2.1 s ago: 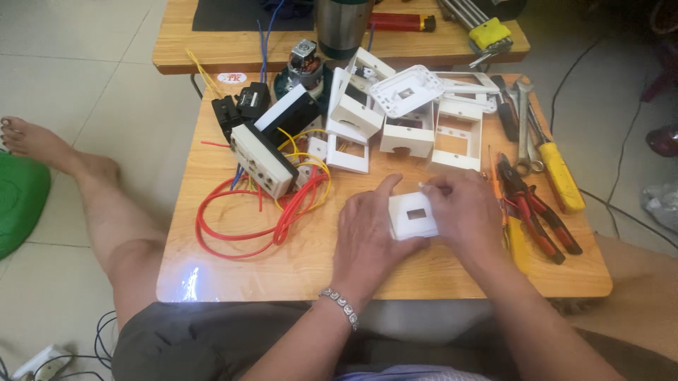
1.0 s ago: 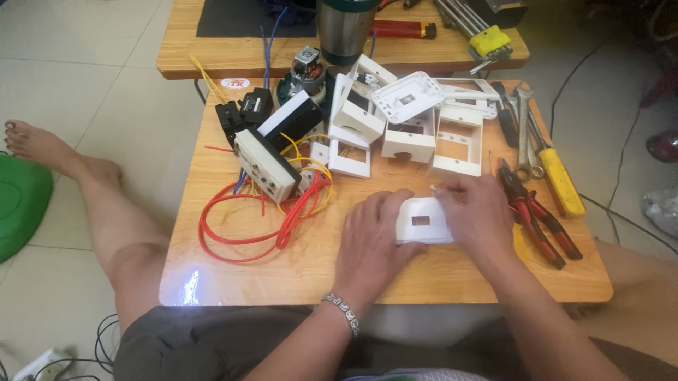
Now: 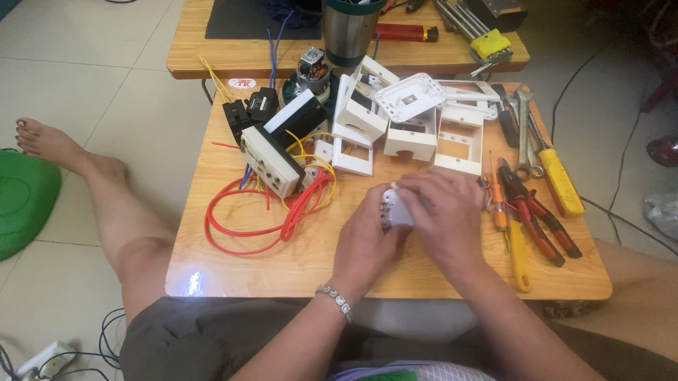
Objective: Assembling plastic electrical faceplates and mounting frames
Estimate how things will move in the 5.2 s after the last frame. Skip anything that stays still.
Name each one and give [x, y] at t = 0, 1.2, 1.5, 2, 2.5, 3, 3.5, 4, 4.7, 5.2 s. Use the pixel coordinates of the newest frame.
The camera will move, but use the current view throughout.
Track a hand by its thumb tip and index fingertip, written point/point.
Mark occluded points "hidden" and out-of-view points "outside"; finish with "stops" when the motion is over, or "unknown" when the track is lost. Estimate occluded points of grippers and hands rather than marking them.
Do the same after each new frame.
white plastic faceplate with rectangular opening: [397, 208] [396, 212] [415, 207] [423, 203] [422, 200] [421, 201] [419, 200] [418, 200] [420, 202] [423, 203]
small white wiping scrap: [393, 185] [390, 191] [422, 184] [447, 174] [451, 175] [452, 173] [448, 178] [450, 185] [453, 196] [455, 198]
left hand: [409, 229]/[391, 190] [411, 226]/[395, 197] [416, 229]/[401, 173] [412, 227]/[405, 177] [413, 227]/[404, 177] [411, 226]/[401, 178] stops
right hand: [400, 187]/[400, 185] [396, 194]/[394, 189] [428, 190]/[428, 184] [450, 185]/[451, 182] [449, 189]/[453, 184] [454, 184]/[458, 179] [450, 188]/[453, 183] [447, 192]/[446, 192] [457, 201]/[459, 199] [459, 202]/[459, 202]

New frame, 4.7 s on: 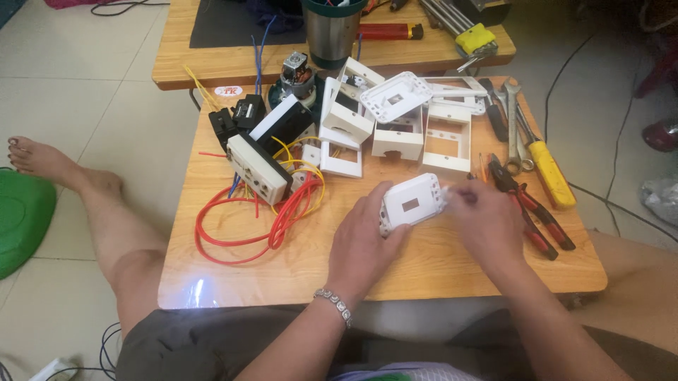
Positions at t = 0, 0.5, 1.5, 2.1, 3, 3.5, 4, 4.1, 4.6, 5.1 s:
white plastic faceplate with rectangular opening: [411, 202] [414, 204] [416, 204] [415, 204] [416, 203] [416, 200] [415, 199] [416, 199] [420, 218] [410, 222]
left hand: [407, 226]/[387, 181] [407, 227]/[388, 181] [408, 227]/[390, 181] [414, 229]/[385, 185] [420, 234]/[389, 191] [418, 232]/[388, 191] [418, 232]/[388, 190] [419, 234]/[388, 190] [423, 244]/[396, 212] [432, 245]/[395, 198]
right hand: [451, 200]/[453, 197] [452, 201]/[452, 200] [456, 210]/[452, 209] [452, 205]/[455, 199] [442, 215]/[447, 202] [443, 214]/[442, 215] [444, 208]/[445, 204] [447, 207]/[447, 202] [429, 199]/[429, 190] [414, 211]/[414, 202]

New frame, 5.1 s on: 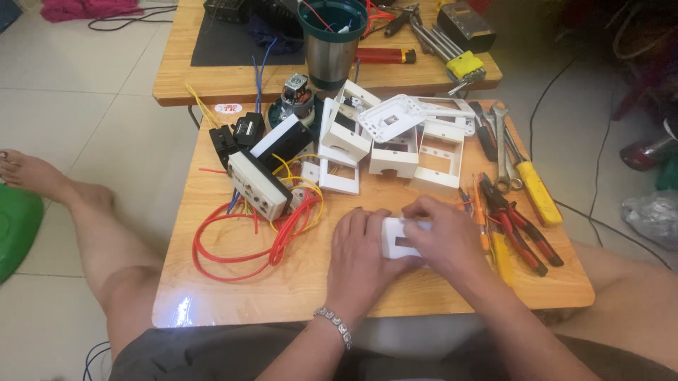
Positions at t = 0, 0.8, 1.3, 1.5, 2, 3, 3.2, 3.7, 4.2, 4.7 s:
white plastic faceplate with rectangular opening: [403, 238] [390, 246] [390, 245] stops
left hand: [424, 261]/[388, 214] [412, 259]/[379, 194] stops
right hand: [407, 227]/[406, 218] [387, 221]/[385, 220] [383, 219]/[381, 217] [384, 219]/[381, 215] [390, 219]/[389, 219] [389, 220]/[388, 218] [389, 220]/[389, 217] [401, 218]/[402, 218] [386, 216]/[386, 218] [391, 217]/[390, 217]

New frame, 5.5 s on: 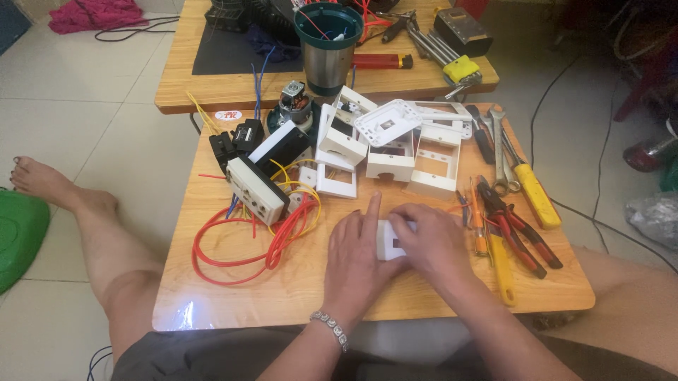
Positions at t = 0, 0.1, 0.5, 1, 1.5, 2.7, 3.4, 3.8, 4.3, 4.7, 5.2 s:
white plastic faceplate with rectangular opening: [392, 240] [395, 239] [387, 243] [398, 240] [397, 240] [408, 241] [403, 240] [406, 238] [404, 240] [391, 242] [389, 244]
left hand: [415, 261]/[376, 194] [410, 261]/[372, 195] [409, 260]/[375, 194] [417, 261]/[377, 195] [415, 263]/[387, 216] [420, 261]/[388, 214] [420, 259]/[388, 213] [416, 258]/[389, 214] [415, 257]/[388, 215] [408, 255]/[384, 213] [404, 257]/[375, 194]
right hand: [393, 218]/[393, 218] [401, 217]/[402, 218] [382, 219]/[383, 217] [401, 214]/[405, 219] [400, 219]/[403, 222] [434, 228]/[432, 223] [411, 226]/[412, 221] [427, 223]/[428, 218] [418, 223]/[417, 217] [390, 225]/[390, 217] [386, 225]/[379, 218]

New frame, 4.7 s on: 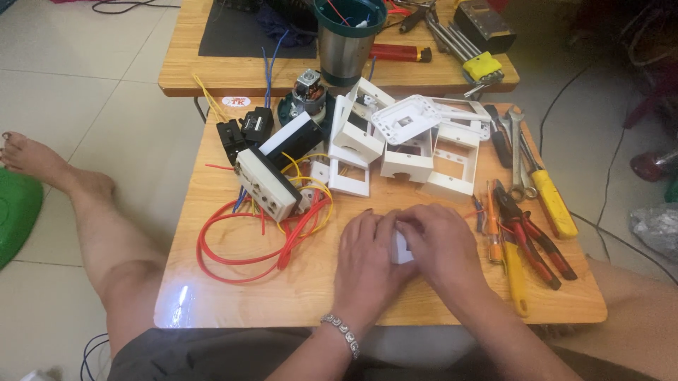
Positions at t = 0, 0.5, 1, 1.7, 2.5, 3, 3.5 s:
white plastic faceplate with rectangular opening: [403, 247] [400, 249] [401, 251] [401, 249] [422, 248] [416, 241] [405, 262]
left hand: [419, 261]/[396, 216] [415, 262]/[389, 196] [424, 264]/[383, 195] [422, 268]/[384, 195] [432, 270]/[393, 198] [427, 264]/[395, 230] [408, 246]/[395, 215]
right hand: [403, 229]/[402, 220] [399, 229]/[391, 221] [387, 225]/[394, 227] [391, 229]/[392, 222] [446, 232]/[447, 231] [444, 233]/[446, 227] [400, 220]/[399, 209]

